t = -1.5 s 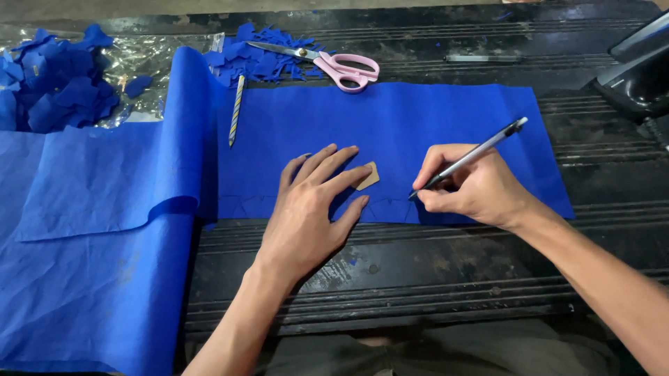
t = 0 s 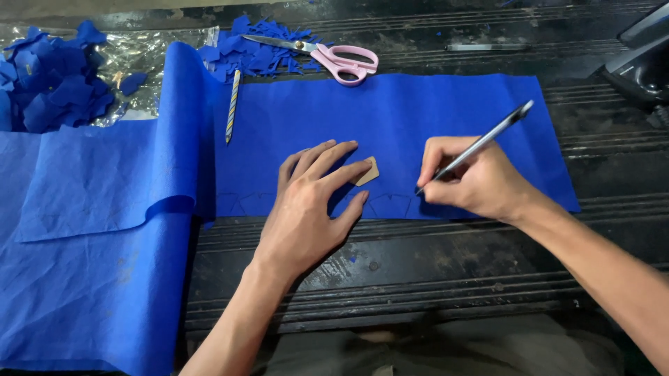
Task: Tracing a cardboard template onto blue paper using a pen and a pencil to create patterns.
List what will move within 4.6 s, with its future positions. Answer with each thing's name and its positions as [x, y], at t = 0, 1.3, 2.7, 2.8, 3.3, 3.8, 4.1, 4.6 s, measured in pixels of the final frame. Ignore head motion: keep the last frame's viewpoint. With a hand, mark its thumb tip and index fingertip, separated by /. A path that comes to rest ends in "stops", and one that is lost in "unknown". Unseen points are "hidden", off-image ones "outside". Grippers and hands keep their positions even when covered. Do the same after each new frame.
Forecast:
black and clear ballpoint pen: [475, 147] [400, 98] stops
yellow and white striped pencil: [232, 107] [232, 107] [276, 82] [279, 81] [253, 91] [316, 135] [338, 143] [355, 116]
long blue paper strip: [389, 144] [389, 144] [391, 139] [393, 143] [389, 139] [399, 141] [423, 139] [386, 152]
left hand: [364, 194]/[372, 165] [364, 190]/[368, 178] [368, 204]/[358, 192] [366, 200]/[364, 163] [362, 210]/[362, 187] [364, 195]/[370, 177] [361, 193]/[366, 182] [364, 192]/[368, 175]
right hand: [428, 189]/[425, 187] [298, 107]/[297, 100] [266, 118]/[272, 102] [257, 101]/[262, 103] [246, 119]/[273, 93] [303, 111]/[309, 109] [335, 108]/[363, 97] [345, 99]/[360, 120]

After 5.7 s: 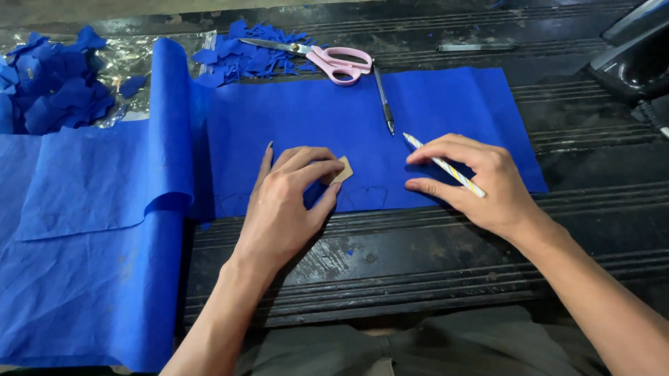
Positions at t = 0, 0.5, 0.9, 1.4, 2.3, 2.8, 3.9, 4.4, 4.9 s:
yellow and white striped pencil: [444, 165] [438, 157] [437, 166] [437, 172] [455, 167] [462, 167] stops
small brown cardboard template: [341, 170] [337, 164] [334, 167] [331, 170] [397, 181] [402, 186] stops
left hand: [339, 184]/[345, 172] [333, 177]/[339, 162] [331, 179]/[337, 167] [330, 181]/[335, 171] [393, 191]/[407, 151] [388, 200]/[381, 173] [391, 199]/[386, 185] [390, 201]/[387, 185] [391, 200]/[388, 180]
right hand: [408, 188]/[409, 165] [405, 175]/[405, 153] [403, 181]/[404, 159] [404, 186]/[405, 165] [406, 195]/[408, 166] [413, 201]/[410, 169] stops

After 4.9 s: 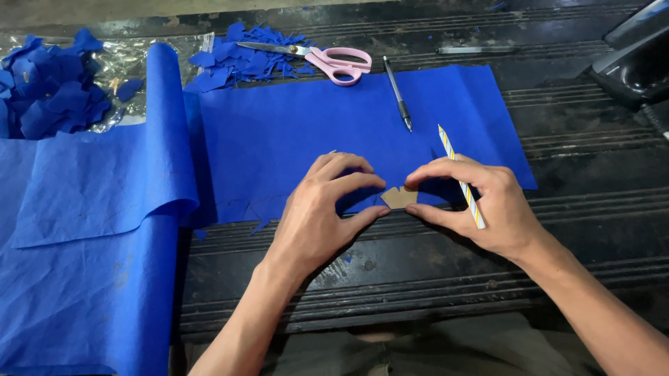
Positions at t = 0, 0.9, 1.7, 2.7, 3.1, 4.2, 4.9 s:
yellow and white striped pencil: [461, 178] [461, 178] [459, 178] [459, 176] [458, 175] [490, 178] [496, 179]
left hand: [388, 207]/[385, 186] [392, 206]/[386, 193] [399, 203]/[374, 199] [393, 200]/[374, 200] [393, 194]/[382, 185] [398, 196]/[396, 192] [386, 193]/[405, 192]
right hand: [409, 211]/[408, 182] [409, 210]/[407, 183] [406, 209]/[408, 184] [411, 208]/[408, 183] [410, 209]/[407, 184] [440, 178]/[437, 169] [446, 183]/[443, 177]

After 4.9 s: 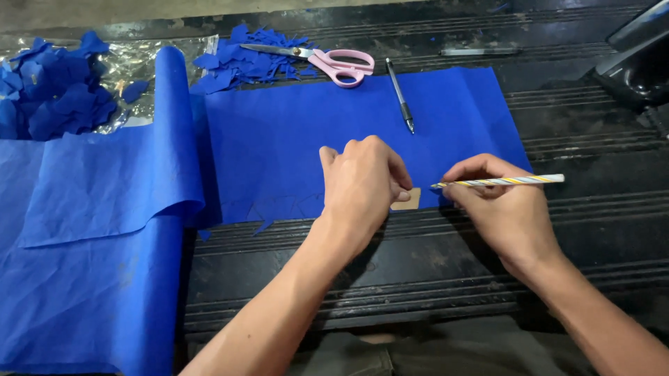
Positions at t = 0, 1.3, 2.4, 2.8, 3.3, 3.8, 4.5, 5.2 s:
yellow and white striped pencil: [498, 182] [486, 191] [481, 198] [483, 207] [483, 204] [482, 204] [476, 180] [470, 186]
left hand: [388, 195]/[406, 195] [408, 198]/[410, 192] [404, 202]/[407, 196] stops
right hand: [448, 186]/[445, 180] [430, 195]/[437, 188] [433, 191]/[440, 187] [430, 199]/[440, 201] [435, 194]/[441, 196] [426, 204]/[433, 200] [428, 199]/[432, 195] [424, 210]/[427, 203]

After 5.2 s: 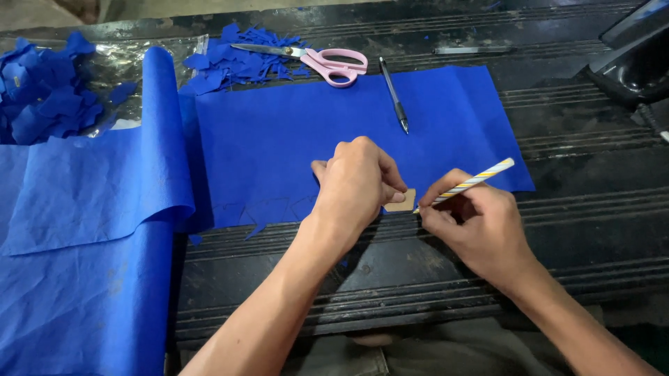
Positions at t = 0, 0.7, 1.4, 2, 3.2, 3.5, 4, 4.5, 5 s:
yellow and white striped pencil: [465, 186] [468, 184] [478, 182] [470, 187] [473, 181] [477, 178] [474, 180] stops
right hand: [419, 210]/[423, 203] [419, 208]/[425, 200] [424, 195]/[428, 189] [421, 210]/[424, 202] [429, 193]/[427, 186] [432, 186]/[431, 179] [428, 186]/[427, 180] [430, 188]/[428, 181] [429, 191]/[430, 187]

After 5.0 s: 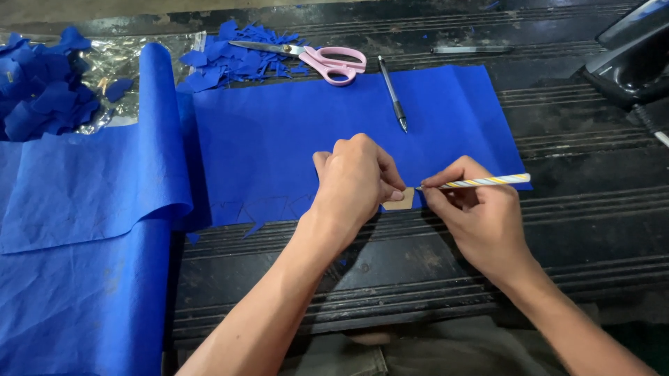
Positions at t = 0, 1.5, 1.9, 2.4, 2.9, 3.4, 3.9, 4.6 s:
yellow and white striped pencil: [474, 183] [437, 194] [440, 172] [449, 172] [456, 177] [461, 168] [455, 169] [450, 177]
left hand: [394, 198]/[397, 195] [398, 202]/[391, 204] [397, 205]/[386, 210] stops
right hand: [426, 189]/[427, 185] [410, 187]/[405, 181] [403, 166]/[395, 148] [405, 173]/[404, 161] [403, 181]/[408, 174] [409, 174]/[410, 165] [398, 182]/[404, 168] [393, 185]/[407, 178]

